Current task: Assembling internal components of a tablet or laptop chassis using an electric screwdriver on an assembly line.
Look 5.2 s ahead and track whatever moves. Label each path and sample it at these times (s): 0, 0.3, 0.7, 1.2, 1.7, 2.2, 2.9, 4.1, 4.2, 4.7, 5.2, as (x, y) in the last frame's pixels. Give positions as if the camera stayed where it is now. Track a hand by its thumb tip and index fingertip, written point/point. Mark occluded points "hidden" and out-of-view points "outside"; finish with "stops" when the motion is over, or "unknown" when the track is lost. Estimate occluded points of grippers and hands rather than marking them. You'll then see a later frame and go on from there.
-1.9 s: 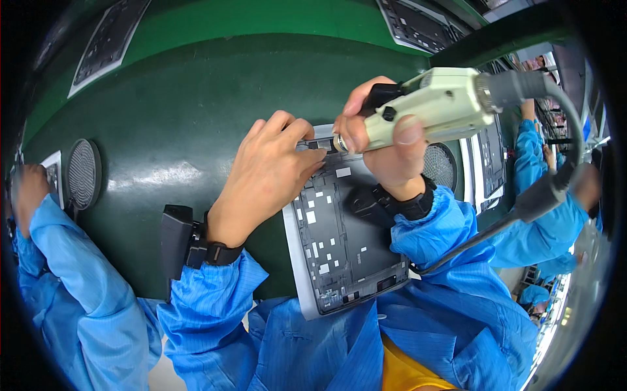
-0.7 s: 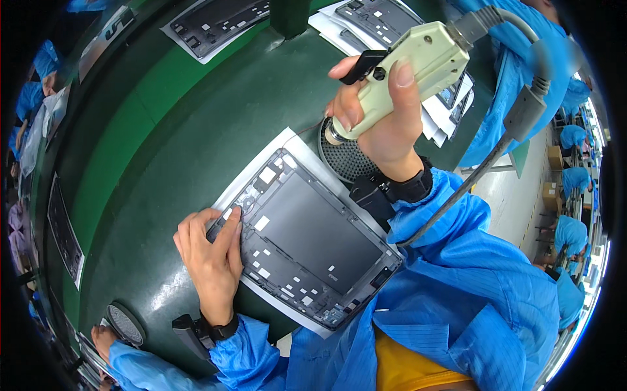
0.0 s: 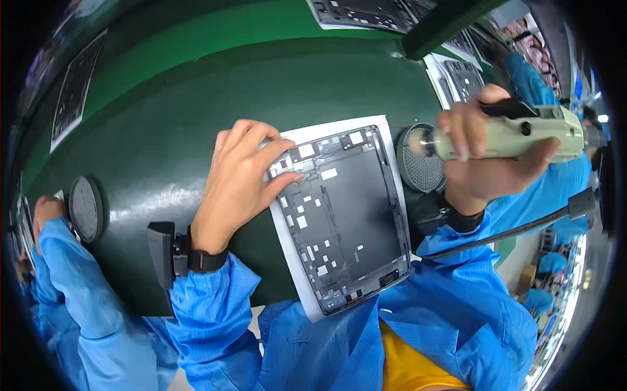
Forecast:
cream electric screwdriver: (509, 135) (373, 101) (351, 100) (368, 89) (499, 209) (470, 214) (463, 212) (459, 207) stops
grey tablet chassis on white sheet: (343, 215) (344, 225) (342, 224) (347, 225) (345, 218) (325, 217) (189, 15) (154, 32) (127, 40) stops
grey tablet chassis on white sheet: (362, 12) (362, 12) (362, 12) (362, 12) (362, 12) (362, 12) (362, 12) (362, 12) (362, 12) outside (435, 1)
left hand: (290, 177)/(288, 145) (292, 177)/(288, 147) (293, 176)/(286, 149) (299, 173)/(292, 146) (275, 252)/(266, 256) (306, 291)/(311, 292) (134, 57)/(143, 72) (217, 20)/(201, 27) (202, 26)/(193, 30) (186, 10)/(183, 22) (142, 32)/(152, 33)
right hand: (553, 152)/(485, 84) (424, 99)/(300, 90) (386, 93)/(290, 93) (362, 81)/(289, 83) (527, 221)/(503, 180) (482, 210)/(466, 190) (469, 205)/(456, 190) (462, 199)/(451, 186) (459, 200)/(450, 187) (455, 199)/(449, 188) (455, 196)/(448, 185)

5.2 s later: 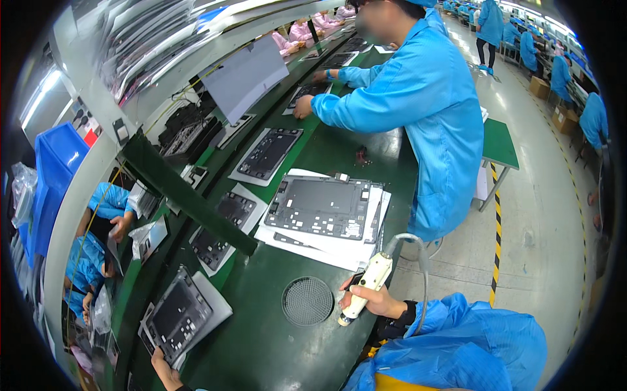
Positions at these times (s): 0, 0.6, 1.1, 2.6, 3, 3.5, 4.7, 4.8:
cream electric screwdriver: (366, 287) (367, 288) (365, 273) (279, 255) (273, 259) (209, 308) (197, 312) (197, 313)
grey tablet chassis on white sheet: (177, 315) (263, 374) (259, 362) (249, 335) (254, 344) (285, 349) (297, 345) (298, 345)
left hand: (157, 348)/(161, 344) (227, 353)/(231, 355) (226, 335)/(226, 332) (232, 336)/(226, 331) stops
right hand: (352, 290)/(342, 289) (356, 288)/(345, 288) (352, 278)/(344, 268) (268, 252)/(261, 255) (261, 259)/(259, 260) (201, 303)/(199, 307) (186, 312)/(192, 313) (185, 313)/(191, 315)

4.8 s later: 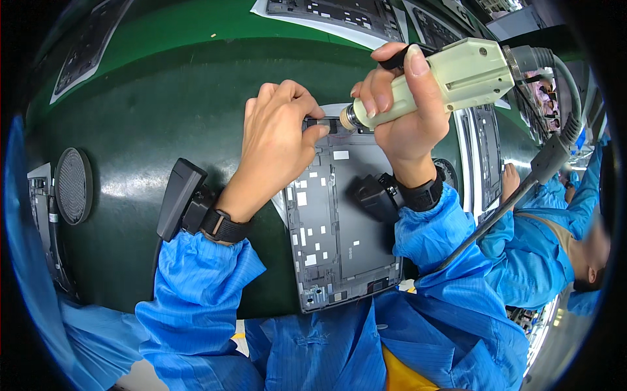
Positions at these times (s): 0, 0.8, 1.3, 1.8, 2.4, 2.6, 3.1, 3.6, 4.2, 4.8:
cream electric screwdriver: (433, 84) (503, 152) (425, 218) (475, 251) (505, 182) (508, 181) (506, 179) (501, 177) (475, 89) (431, 77)
grey tablet chassis on white sheet: (343, 215) (337, 209) (318, 199) (324, 189) (352, 204) (361, 202) (360, 202) (362, 200) (368, 210) (365, 210)
left hand: (317, 130)/(316, 117) (303, 134)/(286, 114) (273, 125)/(268, 118) (296, 110)/(286, 101) (322, 136)/(319, 116) (331, 130)/(330, 116) (331, 129)/(329, 114) (323, 133)/(324, 117) (338, 139)/(334, 117) (339, 139)/(332, 115)
right hand: (418, 53)/(374, 52) (512, 124)/(476, 106) (420, 225)/(404, 198) (469, 256)/(454, 238) (512, 173)/(482, 150) (516, 176)/(481, 155) (513, 172)/(479, 155) (507, 170)/(468, 150) (501, 79)/(425, 47) (445, 50)/(376, 47)

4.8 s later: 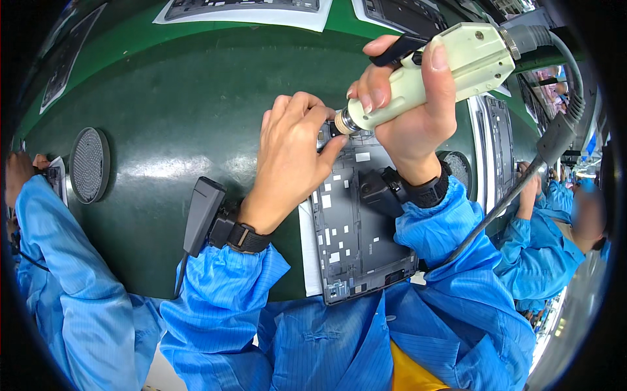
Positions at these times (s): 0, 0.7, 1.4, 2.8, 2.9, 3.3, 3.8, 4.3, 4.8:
cream electric screwdriver: (431, 76) (459, 85) (462, 93) (479, 233) (462, 239) (445, 232) (485, 199) (470, 171) (478, 173)
grey tablet chassis on white sheet: (362, 215) (365, 216) (363, 214) (411, 239) (423, 235) (303, 174) (322, 182) (327, 181) (336, 188)
left hand: (337, 141)/(329, 116) (340, 135)/(337, 128) (334, 153)/(328, 120) (301, 125)/(282, 128) (293, 111)/(277, 121) (153, 82)/(154, 78) (165, 86)/(175, 86) (176, 85)/(183, 85) (184, 88)/(189, 88)
right hand: (446, 45)/(368, 44) (485, 64)/(394, 48) (475, 68)/(390, 48) (464, 238)/(464, 218) (450, 247)/(455, 224) (442, 251)/(459, 224) (476, 213)/(486, 203) (466, 183)/(472, 174) (472, 186)/(483, 179)

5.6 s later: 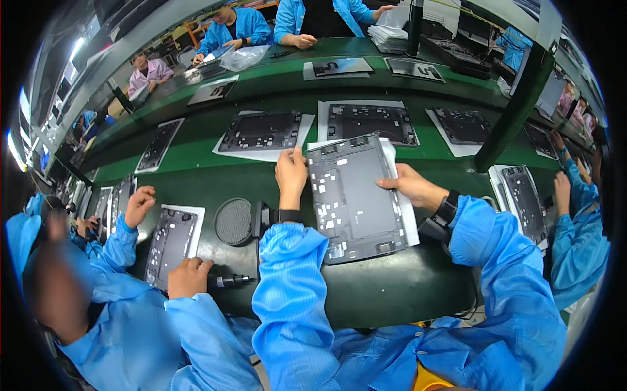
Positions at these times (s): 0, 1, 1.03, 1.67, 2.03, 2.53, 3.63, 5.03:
grey tablet chassis on white sheet: (357, 198) (301, 136) (296, 136) (273, 115) (258, 123) (258, 123) (258, 123) hidden
grey tablet chassis on white sheet: (260, 131) (248, 126) (248, 127) (251, 133) (270, 122) (337, 118) (487, 213) (347, 220)
left hand: (300, 151)/(296, 154) (271, 128)/(270, 127) (271, 126)/(270, 125) (286, 149)/(280, 135) (321, 132)/(314, 128) (282, 154)/(304, 127) (448, 176)/(456, 176) (398, 272)/(394, 259)
right hand: (378, 182)/(375, 179) (310, 114)/(310, 115) (306, 113)/(305, 114) (283, 100)/(278, 114) (301, 106)/(299, 108) (397, 105)/(392, 103) (526, 246)/(526, 233) (562, 228)/(560, 216)

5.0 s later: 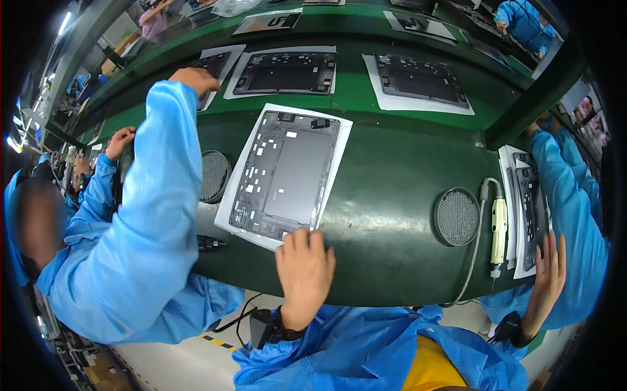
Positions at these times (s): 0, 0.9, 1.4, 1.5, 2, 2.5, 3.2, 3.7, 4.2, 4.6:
grey tablet chassis on white sheet: (286, 176) (305, 179) stops
grey tablet chassis on white sheet: (286, 73) (280, 72) (294, 60) (308, 54) (388, 65) (387, 66) (356, 59) (334, 65) (513, 208) (530, 216)
grey tablet chassis on white sheet: (421, 80) (421, 80) (421, 80) (421, 80) (421, 80) (421, 80) (352, 82) (353, 85) (438, 182) (522, 215)
left hand: (334, 248)/(327, 234) (300, 130)/(289, 134) (267, 132)/(264, 139) (259, 146)/(257, 150) (255, 179)/(240, 172) (261, 178)/(250, 172) (292, 72)/(293, 77) (288, 74)/(291, 82) (292, 56)/(300, 58) (247, 111)/(262, 102)
right hand: (557, 257)/(560, 236) (326, 66)/(331, 69) (325, 49)/(328, 52) (350, 44)/(353, 42) (426, 67)/(426, 71) (416, 75)/(429, 73) (398, 59)/(402, 67) (392, 66)/(387, 67) (511, 208)/(510, 198) (545, 253)/(546, 244)

